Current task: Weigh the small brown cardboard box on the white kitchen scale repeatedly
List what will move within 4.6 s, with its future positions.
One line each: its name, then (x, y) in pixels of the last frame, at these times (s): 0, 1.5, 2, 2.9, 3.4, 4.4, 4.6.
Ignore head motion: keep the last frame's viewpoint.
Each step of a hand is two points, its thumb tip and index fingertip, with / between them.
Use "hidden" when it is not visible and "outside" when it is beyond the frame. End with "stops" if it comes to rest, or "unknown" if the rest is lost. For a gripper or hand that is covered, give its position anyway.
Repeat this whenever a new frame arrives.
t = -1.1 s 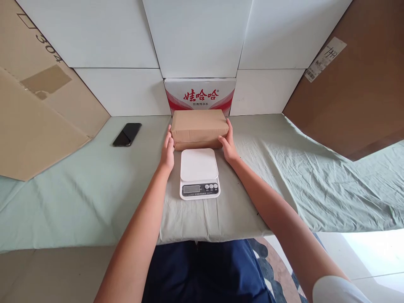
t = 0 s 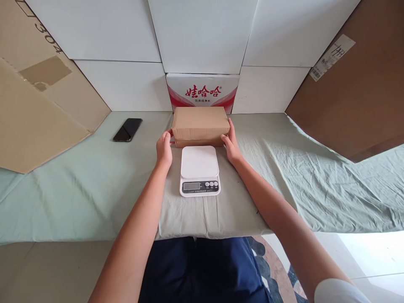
small brown cardboard box: (200, 126) (203, 145) (200, 146) (200, 146) (199, 144) (194, 126) (195, 125)
left hand: (168, 131)/(175, 129) (164, 168)/(165, 155) (162, 167)/(164, 155) (155, 165)/(160, 152) (159, 166)/(169, 155) (165, 130)/(174, 130) (160, 128)/(168, 126)
right hand: (222, 134)/(228, 118) (227, 168)/(243, 139) (227, 168)/(242, 140) (232, 163)/(241, 138) (226, 165)/(235, 139) (214, 131)/(218, 117) unknown

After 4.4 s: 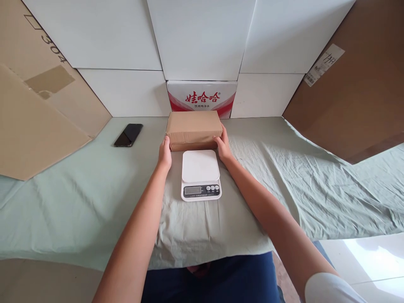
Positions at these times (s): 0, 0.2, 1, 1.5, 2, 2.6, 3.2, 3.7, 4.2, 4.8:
small brown cardboard box: (194, 130) (196, 130) (195, 130) (192, 125) (197, 148) (199, 152) (199, 152) (199, 151) (196, 127) (197, 130)
left hand: (166, 135)/(175, 135) (161, 134)/(169, 132) (170, 136)/(174, 135) (166, 142)/(168, 132) (160, 180)/(167, 162) (160, 176)/(165, 158) (160, 176)/(167, 160) (161, 175)/(168, 161) (168, 132)/(172, 134) (144, 133)/(152, 128)

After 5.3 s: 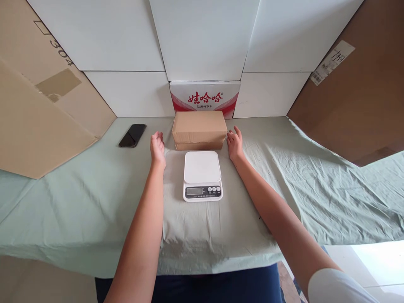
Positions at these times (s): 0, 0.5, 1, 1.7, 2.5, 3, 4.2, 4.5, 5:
small brown cardboard box: (199, 130) (199, 130) (199, 130) (199, 130) (204, 137) (204, 153) (204, 150) (199, 122) (200, 132)
left hand: (150, 134)/(158, 130) (159, 134)/(167, 130) (159, 134)/(167, 130) (160, 133)/(168, 130) (164, 163)/(171, 144) (163, 182)/(170, 161) (163, 170)/(168, 158) (167, 135)/(170, 134) (172, 137)/(176, 135)
right hand: (230, 134)/(233, 126) (229, 134)/(231, 127) (229, 134)/(231, 127) (229, 133)/(230, 127) (226, 165)/(238, 136) (227, 175)/(238, 148) (230, 166)/(234, 143) (220, 137)/(231, 113) (218, 137)/(226, 121)

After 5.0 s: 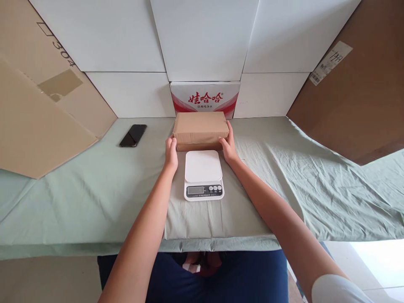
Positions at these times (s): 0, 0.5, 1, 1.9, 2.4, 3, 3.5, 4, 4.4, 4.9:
small brown cardboard box: (201, 131) (202, 131) (208, 138) (205, 152) (204, 152) (204, 151) (204, 151) (203, 127) stops
left hand: (173, 136)/(176, 135) (173, 137)/(179, 135) (169, 162)/(176, 149) (151, 172)/(157, 158) (166, 173)/(174, 163) (165, 173)/(172, 161) (165, 174)/(173, 161) (179, 135)/(181, 133) (178, 136)/(181, 135) (165, 136)/(166, 130)
right hand: (219, 136)/(226, 120) (219, 139)/(222, 125) (231, 166)/(239, 140) (249, 161)/(255, 143) (240, 167)/(236, 147) (241, 166)/(238, 146) (240, 167)/(238, 148) (222, 134)/(231, 114) (220, 135)/(228, 120) unknown

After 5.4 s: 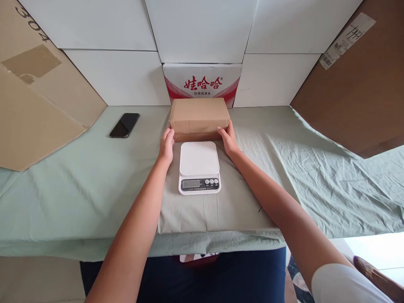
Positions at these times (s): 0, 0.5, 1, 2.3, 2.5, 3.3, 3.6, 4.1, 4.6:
small brown cardboard box: (199, 120) (196, 110) (201, 140) (200, 142) (200, 142) (199, 109) (199, 118) stops
left hand: (172, 128)/(178, 126) (162, 137)/(169, 125) (160, 176)/(169, 156) (144, 172)/(149, 148) (146, 173)/(153, 148) (163, 120)/(175, 117) (168, 126)/(177, 124) (138, 124)/(143, 119) (149, 124)/(157, 118)
right hand: (218, 125)/(223, 111) (220, 139)/(232, 109) (229, 169)/(240, 138) (263, 142)/(261, 131) (255, 149)/(257, 131) (224, 120)/(235, 98) (222, 123)/(227, 108) (258, 118)/(268, 111) (246, 118)/(248, 110)

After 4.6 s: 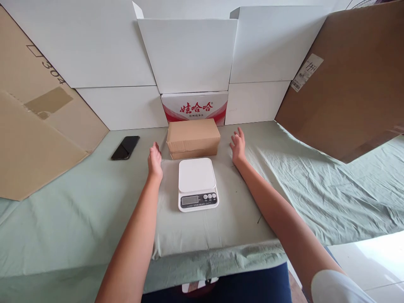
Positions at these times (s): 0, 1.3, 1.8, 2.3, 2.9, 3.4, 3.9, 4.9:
small brown cardboard box: (193, 138) (201, 154) (195, 159) stops
left hand: (149, 147)/(156, 140) (153, 189)/(171, 168) (145, 191)/(166, 172) (145, 192)/(165, 172) (146, 192)/(166, 172) (147, 192)/(164, 172) (141, 189)/(156, 167) (145, 188)/(158, 167)
right hand: (235, 135)/(237, 128) (227, 183)/(235, 155) (224, 182)/(229, 155) (224, 180)/(229, 155) (225, 178)/(228, 154) (228, 175)/(232, 152) (237, 166)/(239, 148) (238, 163)/(236, 150)

